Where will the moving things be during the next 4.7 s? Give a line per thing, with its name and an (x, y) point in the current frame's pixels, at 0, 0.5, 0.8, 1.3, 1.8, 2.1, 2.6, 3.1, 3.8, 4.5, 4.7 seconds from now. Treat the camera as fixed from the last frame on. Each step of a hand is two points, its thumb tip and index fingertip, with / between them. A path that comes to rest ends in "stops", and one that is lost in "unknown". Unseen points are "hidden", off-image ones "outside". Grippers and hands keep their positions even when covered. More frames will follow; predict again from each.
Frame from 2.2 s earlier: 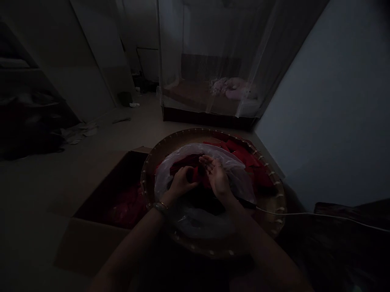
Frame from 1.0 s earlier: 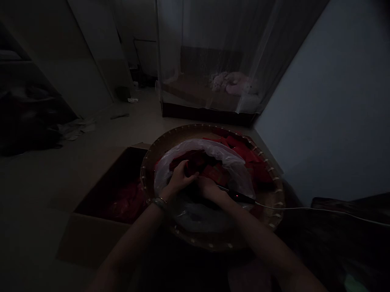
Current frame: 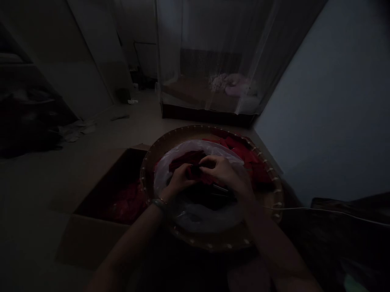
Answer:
red fabric pouch: (194, 172) (194, 172) (198, 171) (203, 171) (205, 171) (204, 171) (209, 173) (208, 172) (209, 174) stops
left hand: (199, 180)/(194, 168) (199, 180)/(194, 166) (200, 179)/(197, 166) (208, 181)/(206, 171) (204, 184)/(204, 174) (202, 184)/(204, 176) (208, 184)/(208, 179) (209, 181)/(209, 179) (207, 182)/(207, 176) stops
right hand: (202, 167)/(199, 164) (202, 165)/(199, 161) (205, 167)/(202, 159) (214, 162)/(210, 161) (215, 164)/(213, 167) (214, 166)/(212, 164) (209, 173)/(211, 175) (209, 175)/(211, 178) (215, 168)/(215, 178) (217, 174)/(217, 179) (217, 172)/(215, 176)

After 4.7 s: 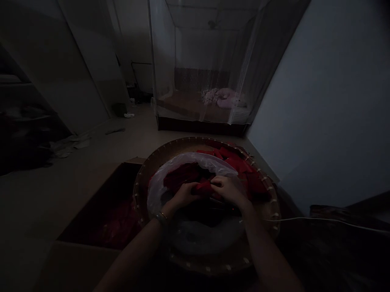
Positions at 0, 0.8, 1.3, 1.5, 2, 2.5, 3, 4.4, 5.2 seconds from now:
red fabric pouch: (205, 189) (203, 186) (203, 188) (203, 189) (202, 191) (204, 188) (199, 191) (190, 191) (194, 189)
left hand: (204, 197)/(203, 190) (204, 196)/(203, 189) (203, 195)/(203, 188) (203, 194)/(203, 187) (200, 195)/(203, 191) (200, 190)/(202, 187) (195, 189)/(199, 185) (184, 184)/(190, 180) (188, 186)/(194, 181)
right hand: (212, 185)/(210, 189) (215, 178)/(213, 179) (210, 188)/(205, 184) (208, 190)/(203, 190) (206, 192)/(200, 185) (210, 181)/(210, 181) (203, 185)/(200, 186) unknown

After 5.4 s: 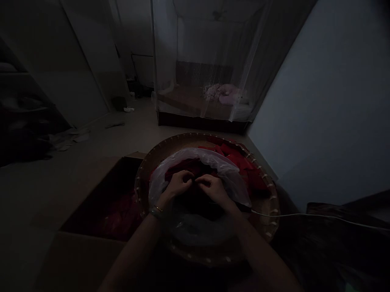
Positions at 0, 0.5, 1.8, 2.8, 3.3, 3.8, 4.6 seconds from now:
red fabric pouch: (194, 186) (194, 187) (199, 188) (202, 184) (205, 190) (203, 186) (202, 186)
left hand: (190, 180)/(195, 177) (190, 184)/(196, 179) (204, 197)/(204, 190) (204, 197)/(200, 195) (202, 205)/(199, 199) (203, 199)/(201, 194) (205, 196)/(204, 192)
right hand: (200, 183)/(195, 181) (200, 188)/(196, 182) (200, 182)/(202, 181) (204, 187)/(202, 187) (207, 197)/(202, 194) (210, 184)/(207, 183) (206, 182)/(202, 184)

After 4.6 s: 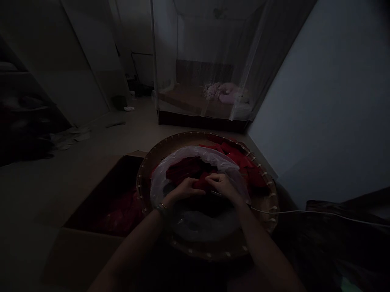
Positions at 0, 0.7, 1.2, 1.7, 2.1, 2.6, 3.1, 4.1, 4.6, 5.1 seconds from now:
left hand: (206, 193)/(204, 190) (202, 179)/(202, 179) (197, 184)/(201, 178) (198, 186)/(203, 180) (204, 188)/(206, 175) (201, 186)/(203, 179) (199, 183)/(201, 177) (196, 183)/(199, 174) (195, 181)/(200, 174) (199, 177)/(199, 176)
right hand: (207, 179)/(203, 181) (205, 178)/(205, 176) (207, 180)/(204, 182) (209, 181)/(204, 182) (210, 183)/(206, 184) (209, 183)/(205, 182) (208, 180)/(205, 179) (212, 173)/(212, 173) (200, 187)/(196, 185) (201, 184)/(204, 190)

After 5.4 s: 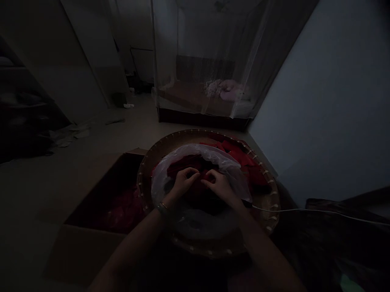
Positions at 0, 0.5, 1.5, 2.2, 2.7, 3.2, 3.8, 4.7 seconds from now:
red fabric pouch: (199, 184) (201, 188) (200, 180) (207, 188) (210, 183) (209, 185) (209, 185) (210, 182)
black corded heat sealer: (245, 204) (245, 204) (226, 185) (222, 180) (232, 172) (226, 177) (227, 177) (236, 197)
left hand: (199, 174)/(199, 174) (206, 183)/(204, 184) (205, 181)/(205, 179) (211, 201)/(209, 195) (209, 202)/(206, 200) (208, 202)/(207, 198) (208, 201)/(208, 198) (208, 197)/(207, 195)
right hand: (202, 181)/(204, 179) (205, 179)/(205, 180) (221, 192)/(220, 179) (214, 183)/(214, 177) (223, 177)/(223, 170) (217, 180)/(218, 174) (218, 179)/(219, 174) (213, 166)/(214, 169)

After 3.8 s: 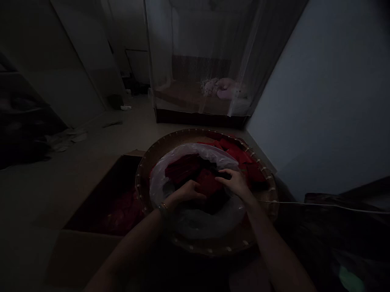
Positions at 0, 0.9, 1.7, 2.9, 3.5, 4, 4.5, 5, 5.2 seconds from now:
black corded heat sealer: (223, 175) (242, 197) stops
red fabric pouch: hidden hidden (205, 177) (197, 174) (195, 176) (198, 183) (203, 190) (201, 178) (203, 183)
right hand: (216, 178)/(217, 173) (210, 165)/(212, 168) (211, 176)/(211, 174) (201, 177)/(200, 170) (201, 177)/(198, 167) (198, 186)/(199, 182) (200, 195)/(202, 197) (204, 172)/(198, 177) (200, 175)/(198, 186)

